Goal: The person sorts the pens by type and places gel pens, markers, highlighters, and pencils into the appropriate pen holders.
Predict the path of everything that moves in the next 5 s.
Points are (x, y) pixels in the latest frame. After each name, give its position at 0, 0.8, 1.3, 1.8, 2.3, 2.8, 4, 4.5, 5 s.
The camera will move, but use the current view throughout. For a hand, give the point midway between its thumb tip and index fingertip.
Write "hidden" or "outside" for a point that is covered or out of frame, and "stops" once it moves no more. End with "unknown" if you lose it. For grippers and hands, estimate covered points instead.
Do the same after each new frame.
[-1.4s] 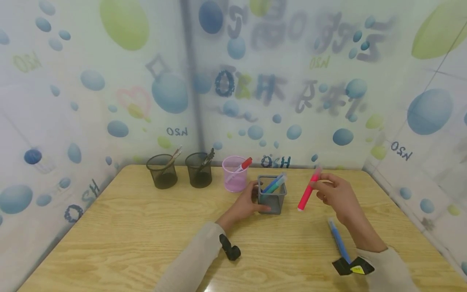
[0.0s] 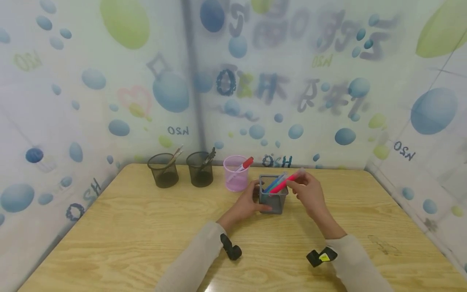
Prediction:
pink-red marker pen: (286, 182) (276, 192) stops
blue marker pen: (346, 250) (346, 250) (346, 250) (346, 250) (346, 250) (346, 250) (344, 248) (337, 241) (328, 220)
right hand: (286, 181) (283, 181) (287, 180) (304, 186) (322, 208) (333, 216) (330, 229) (328, 221) (324, 203)

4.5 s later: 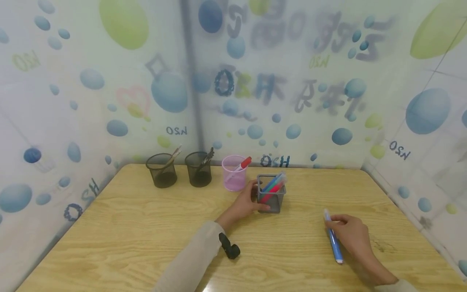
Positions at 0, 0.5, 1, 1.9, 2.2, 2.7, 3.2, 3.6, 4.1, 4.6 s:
blue marker pen: (333, 238) (324, 218) (319, 197) (297, 175) (292, 179) (279, 190) (277, 191) (277, 192) (279, 181) (279, 181)
square gray mesh pen holder: (271, 195) (271, 195) (271, 195) (271, 195) (271, 195) (271, 195) (271, 195) (271, 195) (272, 190) (275, 179)
left hand: (261, 194) (261, 194) (261, 193) (262, 194) (262, 194) (262, 194) (262, 194) (262, 194) (263, 189) (266, 178)
right hand: (325, 219) (321, 202) (322, 183) (304, 166) (295, 170) (285, 178) (282, 181) (283, 181) (297, 169) (301, 166)

